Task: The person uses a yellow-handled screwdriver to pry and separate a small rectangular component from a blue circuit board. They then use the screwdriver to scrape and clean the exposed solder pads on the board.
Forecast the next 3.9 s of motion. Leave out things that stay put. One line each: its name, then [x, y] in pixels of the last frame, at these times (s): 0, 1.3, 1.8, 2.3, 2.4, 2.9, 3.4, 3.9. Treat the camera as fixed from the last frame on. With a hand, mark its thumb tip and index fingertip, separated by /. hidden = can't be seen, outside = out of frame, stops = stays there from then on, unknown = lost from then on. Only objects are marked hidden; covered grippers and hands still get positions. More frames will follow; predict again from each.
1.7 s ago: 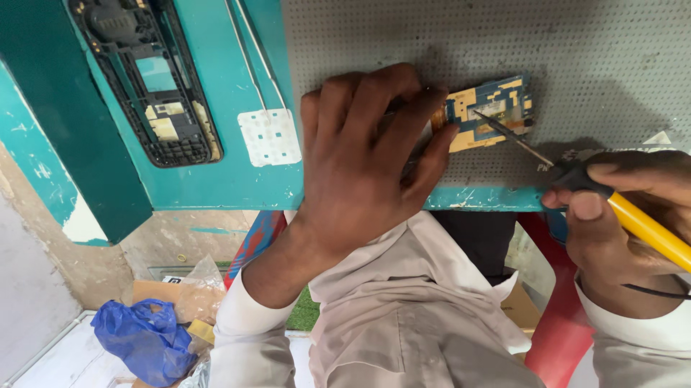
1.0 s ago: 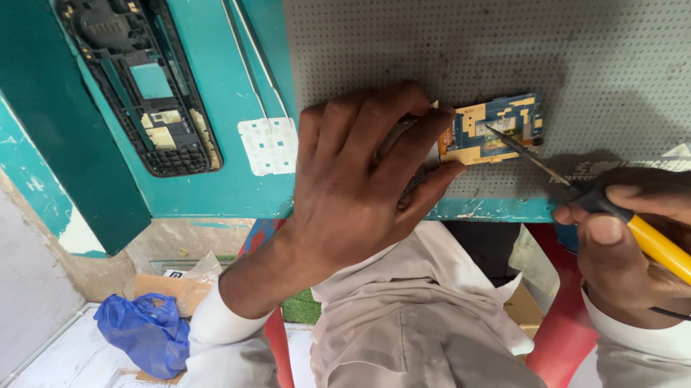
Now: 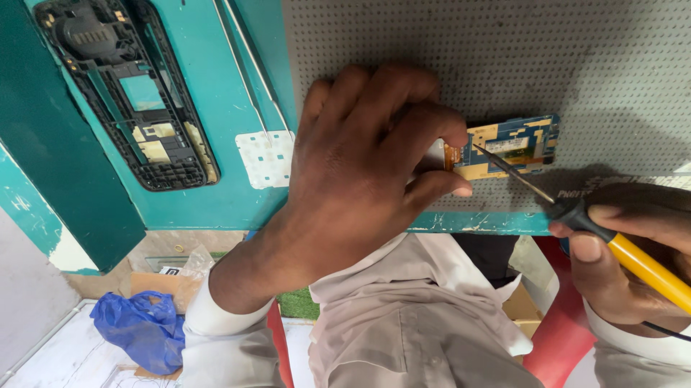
yellow-handled screwdriver-like soldering iron: [594, 226] [580, 225] stops
right hand: [584, 233]/[613, 207] [567, 223]/[591, 203] [567, 222]/[592, 200] [564, 221]/[589, 202] stops

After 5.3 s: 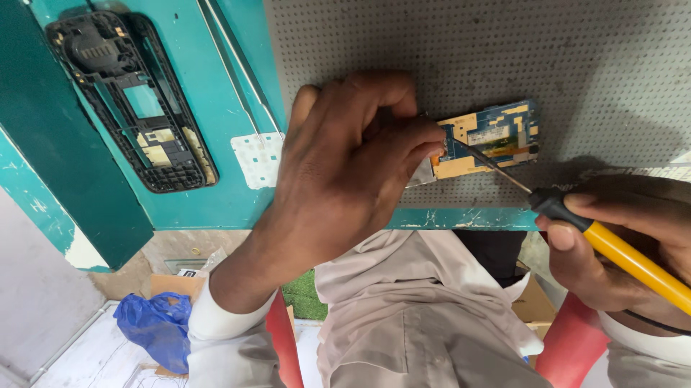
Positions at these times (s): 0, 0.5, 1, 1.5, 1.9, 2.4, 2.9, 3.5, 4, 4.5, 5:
yellow-handled screwdriver-like soldering iron: [577, 220] [565, 218] [561, 220] [554, 221] stops
left hand: [439, 158]/[432, 138] [416, 138]/[420, 128] [422, 140]/[417, 133] [419, 145]/[422, 130] [419, 146]/[422, 128] [420, 137]/[420, 132] [419, 138]/[419, 130] [415, 141]/[419, 133] [411, 140]/[418, 133] [413, 138]/[420, 133] [407, 137]/[415, 135]
right hand: [558, 221]/[590, 197] [548, 216]/[582, 192] [544, 221]/[572, 193] [530, 224]/[557, 198] [527, 225]/[552, 201] [529, 222]/[553, 202] [536, 226]/[562, 194] [536, 226]/[566, 192] [530, 223]/[559, 194] [531, 224]/[563, 194] [535, 225]/[568, 194]

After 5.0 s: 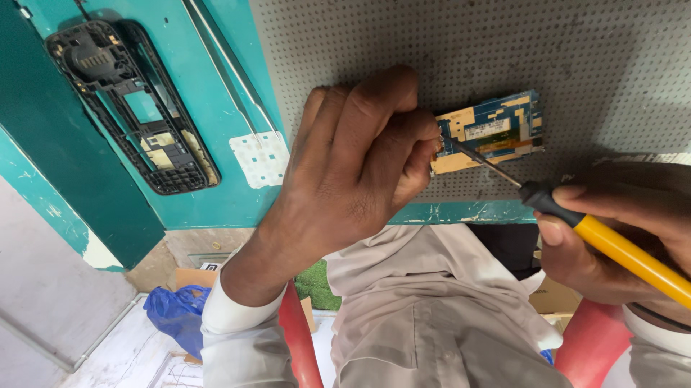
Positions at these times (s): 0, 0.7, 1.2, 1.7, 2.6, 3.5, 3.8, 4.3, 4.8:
left hand: [406, 129]/[412, 127] [406, 131]/[408, 128] [403, 135]/[409, 132] [407, 134]/[409, 130] [402, 139]/[411, 136] [398, 137]/[409, 135] [398, 142]/[410, 137] [405, 145]/[407, 144] [404, 141]/[409, 141]
right hand: [550, 217]/[585, 185] [547, 216]/[579, 184] [543, 216]/[577, 186] [543, 217]/[576, 189] [542, 221]/[574, 186] [542, 223]/[573, 191] stops

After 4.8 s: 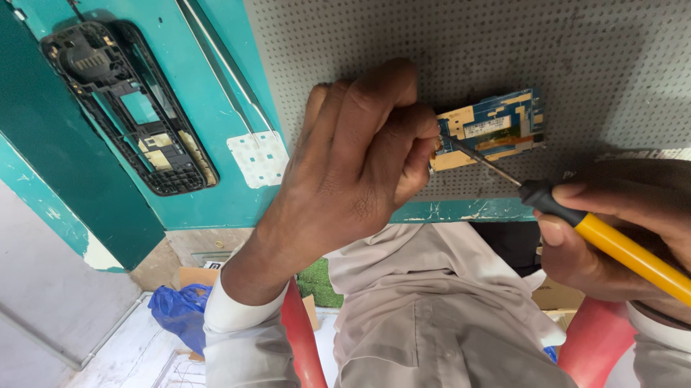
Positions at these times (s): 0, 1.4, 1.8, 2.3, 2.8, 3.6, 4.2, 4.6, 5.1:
yellow-handled screwdriver-like soldering iron: [571, 214] [574, 216] [575, 218] [576, 220] [592, 222] [586, 223] [565, 226] stops
left hand: [404, 130]/[409, 129] [397, 134]/[402, 134] [398, 132]/[402, 134] [399, 134]/[400, 134] [416, 139]/[417, 127] [409, 140]/[413, 126] [410, 137]/[403, 122] [415, 144]/[410, 122] [414, 142]/[408, 123]
right hand: [546, 213]/[575, 182] [546, 212]/[578, 185] [546, 216]/[578, 191] [551, 216]/[584, 190] [573, 233]/[605, 194] [565, 229]/[599, 197] [540, 224]/[573, 193] stops

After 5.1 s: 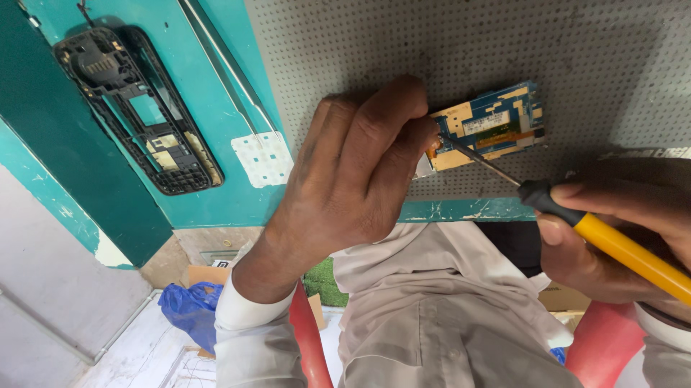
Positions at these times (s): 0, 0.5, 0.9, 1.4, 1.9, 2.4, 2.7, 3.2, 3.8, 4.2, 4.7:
yellow-handled screwdriver-like soldering iron: [569, 214] [575, 215] [573, 213] [577, 216] [578, 212] [580, 212] [582, 210] [584, 209] [581, 209] [583, 210] [611, 198]
right hand: [547, 213]/[575, 184] [551, 213]/[577, 181] [550, 215]/[579, 182] [551, 214]/[581, 190] [551, 209]/[581, 187] [555, 212]/[584, 186] [560, 212]/[585, 191] [560, 212]/[586, 189] [557, 215]/[584, 190] [558, 214]/[586, 188] [607, 214]/[625, 184]

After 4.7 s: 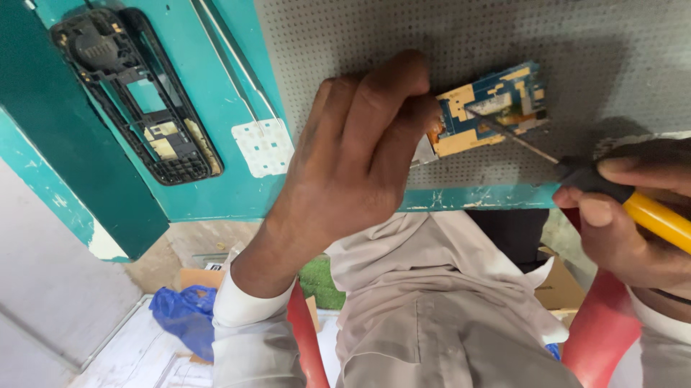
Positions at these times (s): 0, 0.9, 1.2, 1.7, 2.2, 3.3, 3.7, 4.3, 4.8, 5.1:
yellow-handled screwdriver-like soldering iron: [605, 186] [615, 202] [591, 230] [545, 225] [629, 237] [605, 223] [600, 211] outside [537, 206] [535, 211]
blue and gold circuit board: [488, 109] [464, 171] [459, 180] [453, 148] [446, 107] [450, 101] [443, 104] [449, 117] [472, 98] [477, 93]
left hand: [418, 120]/[415, 103] [410, 163]/[397, 167] [397, 180]/[388, 176] [390, 153]/[386, 137] [393, 128]/[395, 117] [398, 110]/[395, 109] [395, 110]/[392, 109] [400, 130]/[398, 126] [402, 136]/[401, 109] [401, 134]/[404, 99]
right hand: [602, 202]/[618, 173] [595, 207]/[653, 198] [576, 229]/[619, 219] [540, 221]/[574, 215] [605, 242]/[635, 255] [581, 216]/[575, 222] [565, 211]/[571, 212] [650, 171]/outside [541, 221]/[561, 206] [529, 229]/[550, 211]

